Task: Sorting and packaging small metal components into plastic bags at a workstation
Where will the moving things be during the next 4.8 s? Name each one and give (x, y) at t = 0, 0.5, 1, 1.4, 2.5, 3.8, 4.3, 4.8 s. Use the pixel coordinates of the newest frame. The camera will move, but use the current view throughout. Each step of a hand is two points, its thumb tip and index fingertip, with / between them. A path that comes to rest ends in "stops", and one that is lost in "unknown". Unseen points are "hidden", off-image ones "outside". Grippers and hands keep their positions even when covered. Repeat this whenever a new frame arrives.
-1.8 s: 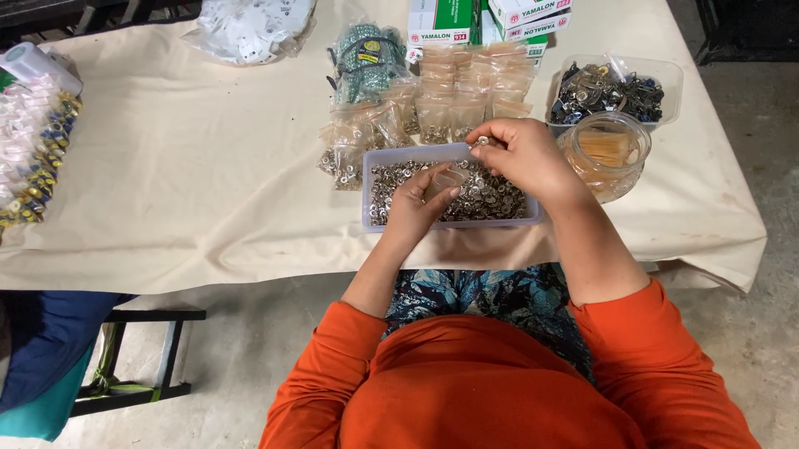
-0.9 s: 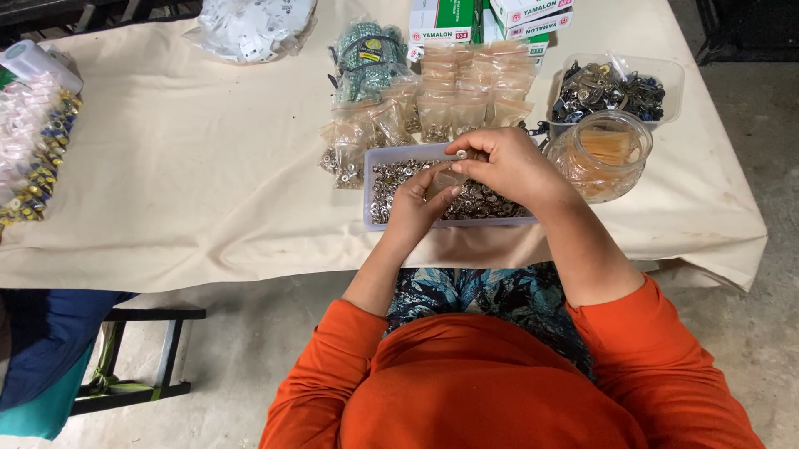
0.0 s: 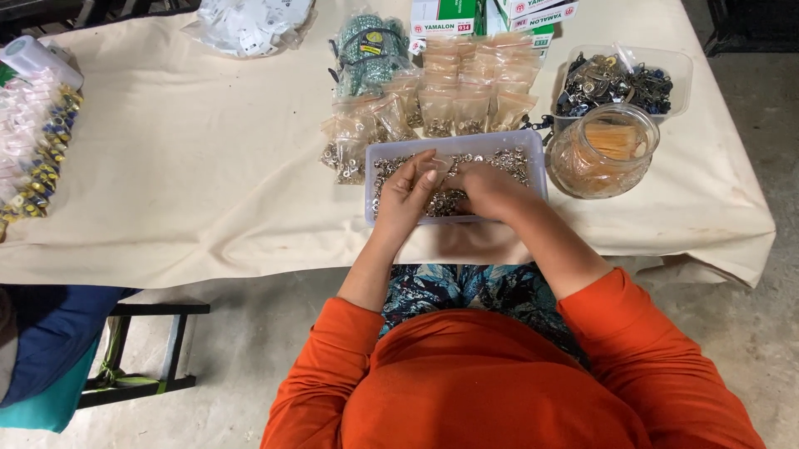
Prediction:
small tan plastic zip bag: (436, 171) (441, 182) (447, 179) (450, 181) (451, 181) (407, 180) (348, 160) (346, 146)
left hand: (435, 173)/(433, 150) (449, 199)/(446, 167) (458, 194)/(456, 161) (457, 197)/(455, 162) (457, 196)/(456, 165) (398, 180)/(406, 171) (344, 153)/(354, 155) (343, 161)/(314, 136)
right hand: (459, 209)/(448, 193) (478, 169)/(474, 169) (480, 151)/(473, 141) (471, 158)/(464, 153) (473, 163)/(454, 167) (489, 205)/(480, 185) (536, 223)/(526, 208) (609, 181)/(605, 157)

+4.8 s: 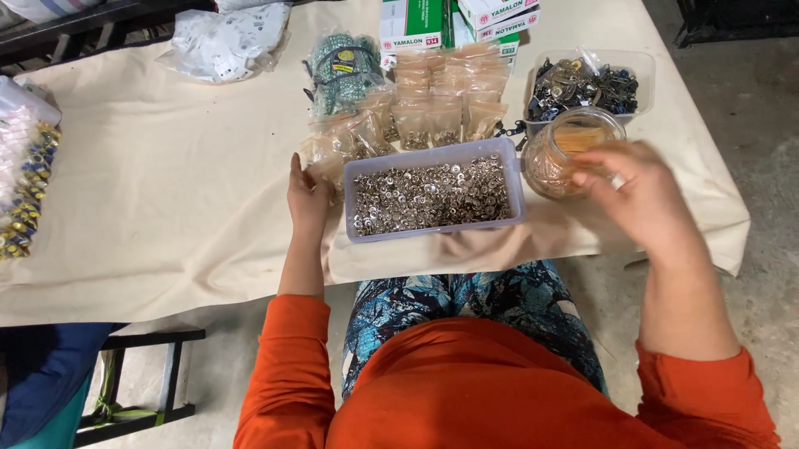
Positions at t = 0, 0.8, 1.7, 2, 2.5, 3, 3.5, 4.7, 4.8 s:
small tan plastic zip bag: (325, 165) (328, 187) stops
small tan plastic zip bag: hidden (593, 120) (454, 229) (450, 221) (456, 238) (457, 266) (443, 293) (374, 218) (379, 216)
left hand: (323, 179)/(293, 157) (379, 193)/(355, 154) (443, 212)/(447, 204) (445, 214)/(441, 208) (460, 234)/(455, 230) (457, 264)/(470, 250) (455, 307)/(471, 270) (367, 207)/(368, 203) (373, 208)/(373, 186)
right hand: (579, 184)/(574, 160) (623, 110)/(614, 110) (484, 242)/(480, 229) (475, 229)/(472, 212) (469, 235)/(467, 228) (463, 275)/(453, 272) (443, 301)/(464, 311) (459, 197)/(450, 199) (467, 196)/(455, 186)

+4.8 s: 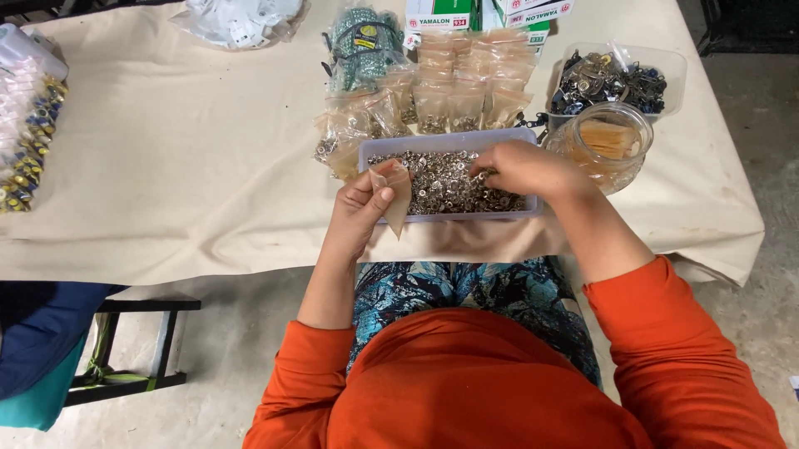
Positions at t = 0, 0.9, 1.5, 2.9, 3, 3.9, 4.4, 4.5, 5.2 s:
small tan plastic zip bag: (396, 197) (437, 170) (444, 172) (442, 170) stops
left hand: (391, 188)/(392, 166) (449, 182)/(439, 151) (455, 187)/(447, 157) (452, 183)/(445, 157) (450, 182)/(442, 153) (456, 182)/(447, 154) (458, 183)/(451, 155) (456, 184)/(449, 156) (450, 181)/(442, 153)
right hand: (487, 184)/(475, 174) (479, 159)/(471, 153) (466, 161)/(456, 157) (470, 153)/(457, 155) (476, 163)/(464, 160) (467, 157)/(458, 150) (462, 149)/(451, 147) (460, 151)/(452, 147) (471, 196)/(472, 189)

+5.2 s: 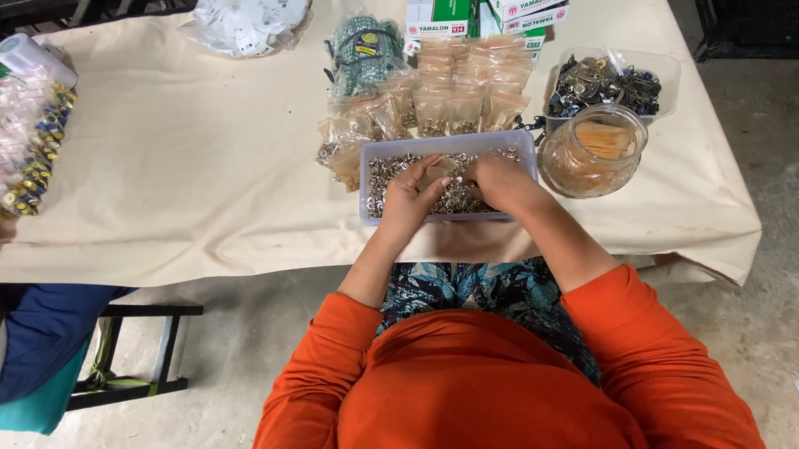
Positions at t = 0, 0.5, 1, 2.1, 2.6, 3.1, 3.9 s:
right hand: (470, 196)/(471, 190) (472, 155)/(469, 148) (462, 155)/(456, 150) (465, 186)/(461, 181) (479, 159)/(472, 149) (462, 162)/(452, 156) (474, 182)/(466, 176)

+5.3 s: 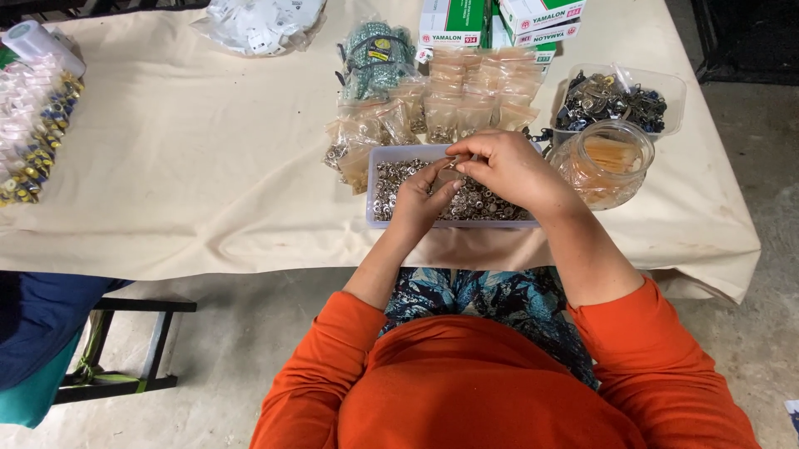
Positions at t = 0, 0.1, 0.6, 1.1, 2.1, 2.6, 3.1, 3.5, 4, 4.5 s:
right hand: (462, 164)/(453, 155) (467, 158)/(457, 152) (468, 187)/(468, 189) (471, 156)/(465, 154) (471, 204)/(461, 190) (479, 180)/(474, 173) (470, 175)/(466, 168) (473, 167)/(468, 163) (459, 171)/(452, 168) (459, 172)/(449, 168)

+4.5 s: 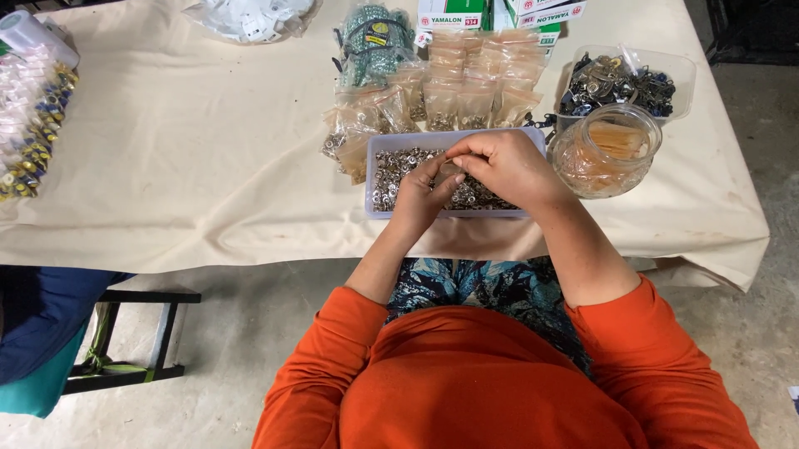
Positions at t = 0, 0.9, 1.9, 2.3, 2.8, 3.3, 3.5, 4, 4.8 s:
small tan plastic zip bag: (448, 171) (441, 165) (446, 166) (446, 168) (449, 168) (455, 170) (455, 171) (455, 171) (466, 180)
left hand: (464, 178)/(458, 153) (451, 174)/(445, 148) (455, 175)/(450, 149) (455, 177)/(451, 151) (459, 179)/(454, 152) (465, 180)/(461, 154) (467, 181)/(461, 155) (465, 181)/(459, 156) (472, 203)/(477, 178)
right hand: (458, 161)/(449, 157) (486, 166)/(476, 165) (488, 159)/(479, 159) (489, 178)/(487, 174) (498, 151)/(490, 145) (471, 158)/(463, 154) (468, 156)/(462, 154) (471, 152)/(462, 149) (469, 167)/(468, 161)

